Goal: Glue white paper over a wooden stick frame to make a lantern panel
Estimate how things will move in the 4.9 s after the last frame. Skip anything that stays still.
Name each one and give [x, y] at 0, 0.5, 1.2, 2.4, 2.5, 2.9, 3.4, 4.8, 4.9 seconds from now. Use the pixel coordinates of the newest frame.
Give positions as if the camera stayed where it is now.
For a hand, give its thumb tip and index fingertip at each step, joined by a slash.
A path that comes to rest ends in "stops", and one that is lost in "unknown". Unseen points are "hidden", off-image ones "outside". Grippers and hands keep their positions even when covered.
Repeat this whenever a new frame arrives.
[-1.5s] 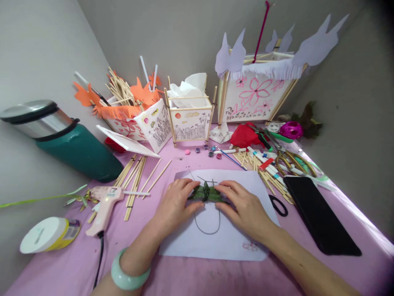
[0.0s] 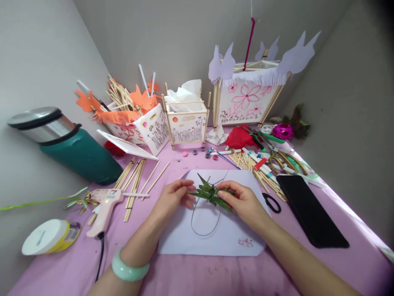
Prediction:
green woven leaf butterfly: [211, 193] [205, 200] [209, 202] [202, 199] [201, 198] [196, 195] [209, 196] [212, 197] [212, 197]
left hand: [192, 187]/[194, 186] [197, 193]/[196, 188] [204, 204]/[210, 205] [220, 256]/[212, 210] [217, 252]/[211, 208] [219, 246]/[214, 203] [219, 238]/[213, 203] [217, 231]/[216, 200] [217, 231]/[217, 200]
right hand: [218, 192]/[215, 189] [215, 198]/[213, 184] [218, 196]/[216, 183] [211, 228]/[206, 202] [212, 228]/[206, 202] [212, 225]/[207, 199] [227, 208]/[219, 199] [232, 205]/[225, 192] [250, 190]/[242, 184]

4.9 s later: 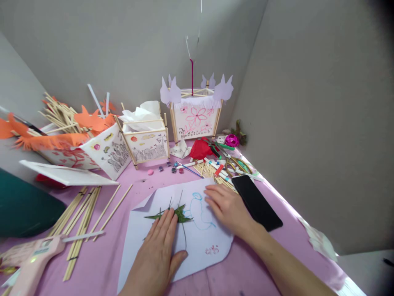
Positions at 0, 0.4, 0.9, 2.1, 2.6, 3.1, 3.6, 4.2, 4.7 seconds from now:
green woven leaf butterfly: [176, 215] [176, 214] [176, 213] [166, 223] [166, 223] [174, 216] [175, 216] [161, 218] [158, 220]
white marker with blue tip: hidden hidden hidden [198, 252] [194, 246] [216, 195] [187, 194] [175, 204] [164, 210]
small white marker cap: hidden hidden hidden [238, 183] [233, 200] stops
left hand: [185, 249]/[181, 217] [185, 248]/[181, 217] [184, 247]/[181, 217] [199, 269]/[201, 292] [194, 256]/[194, 273] [185, 243]/[176, 214] [193, 246]/[179, 216] [191, 243]/[179, 215] [191, 243]/[179, 216]
right hand: [209, 198]/[204, 193] [231, 172]/[230, 175] [226, 163]/[226, 164] [240, 179]/[241, 181] [204, 250]/[189, 245] [202, 196]/[200, 198] [176, 196]/[177, 198] [171, 201]/[166, 199] [163, 206]/[158, 202]

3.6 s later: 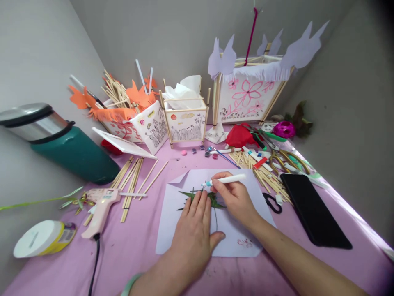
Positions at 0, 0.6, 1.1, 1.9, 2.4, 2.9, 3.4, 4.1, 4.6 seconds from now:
green woven leaf butterfly: [208, 198] [194, 196] [192, 197] [194, 196] [210, 200] [195, 193] [207, 197] [208, 197] [193, 196]
white marker with blue tip: [225, 180] [208, 187] [197, 190] [203, 189] [219, 188] [211, 194] [215, 194] [228, 182] [198, 181]
left hand: [224, 232]/[210, 199] [223, 228]/[211, 198] [222, 228]/[211, 199] [216, 218]/[216, 203] [201, 206]/[207, 195] [204, 209]/[210, 196] stops
right hand: [214, 180]/[212, 182] [204, 183]/[199, 180] [196, 186]/[191, 181] [201, 186]/[198, 181] [211, 184]/[210, 178] [209, 188]/[203, 185] [211, 188]/[207, 186] [217, 182]/[213, 179] [196, 187]/[188, 178]

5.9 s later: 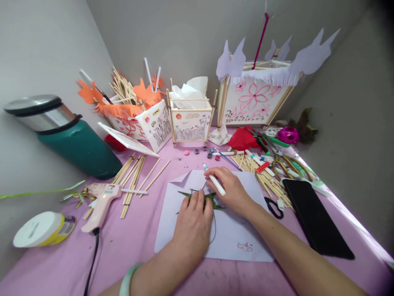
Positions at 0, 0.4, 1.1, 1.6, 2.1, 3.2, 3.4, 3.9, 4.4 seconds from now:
green woven leaf butterfly: [209, 198] [208, 197] [198, 196] [207, 199] stops
white marker with blue tip: [215, 182] [215, 187] [200, 186] [202, 183] [202, 182] [224, 180] [227, 180] [222, 182] [221, 182]
right hand: [211, 182]/[205, 176] [211, 185]/[207, 182] [197, 188]/[191, 183] [200, 184]/[196, 179] [201, 181]/[198, 175] [218, 179]/[215, 184] [218, 178]/[215, 182] [214, 182]/[212, 187] [214, 183]/[212, 188]

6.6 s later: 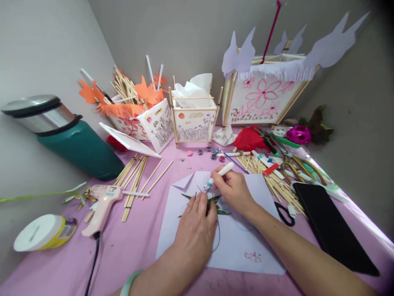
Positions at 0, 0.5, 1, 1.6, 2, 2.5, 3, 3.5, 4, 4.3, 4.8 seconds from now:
white marker with blue tip: [220, 174] [218, 175] [217, 177] [212, 176] [212, 176] [225, 180] [224, 181] stops
right hand: [213, 173]/[214, 181] [212, 175]/[213, 184] [210, 176]/[211, 185] [206, 176]/[206, 183] [205, 175]/[204, 180] [217, 179]/[217, 188] [216, 180]/[215, 188] [215, 180]/[215, 188] stops

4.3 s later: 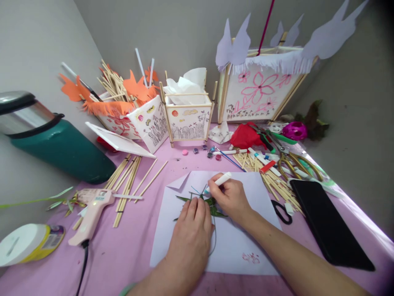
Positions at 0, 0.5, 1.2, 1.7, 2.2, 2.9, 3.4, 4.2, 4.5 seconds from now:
green woven leaf butterfly: [209, 204] [208, 203] [208, 203] [208, 203] [208, 204] [208, 204] [200, 202] stops
white marker with blue tip: [219, 182] [217, 182] [220, 181] [218, 182] [218, 183] [215, 183] [214, 186] [211, 185] [211, 185]
right hand: [210, 181]/[211, 189] [208, 181]/[208, 188] [211, 181]/[212, 188] [209, 182]/[211, 189] [210, 183]/[211, 191] [207, 182]/[207, 189] [205, 185]/[205, 192] stops

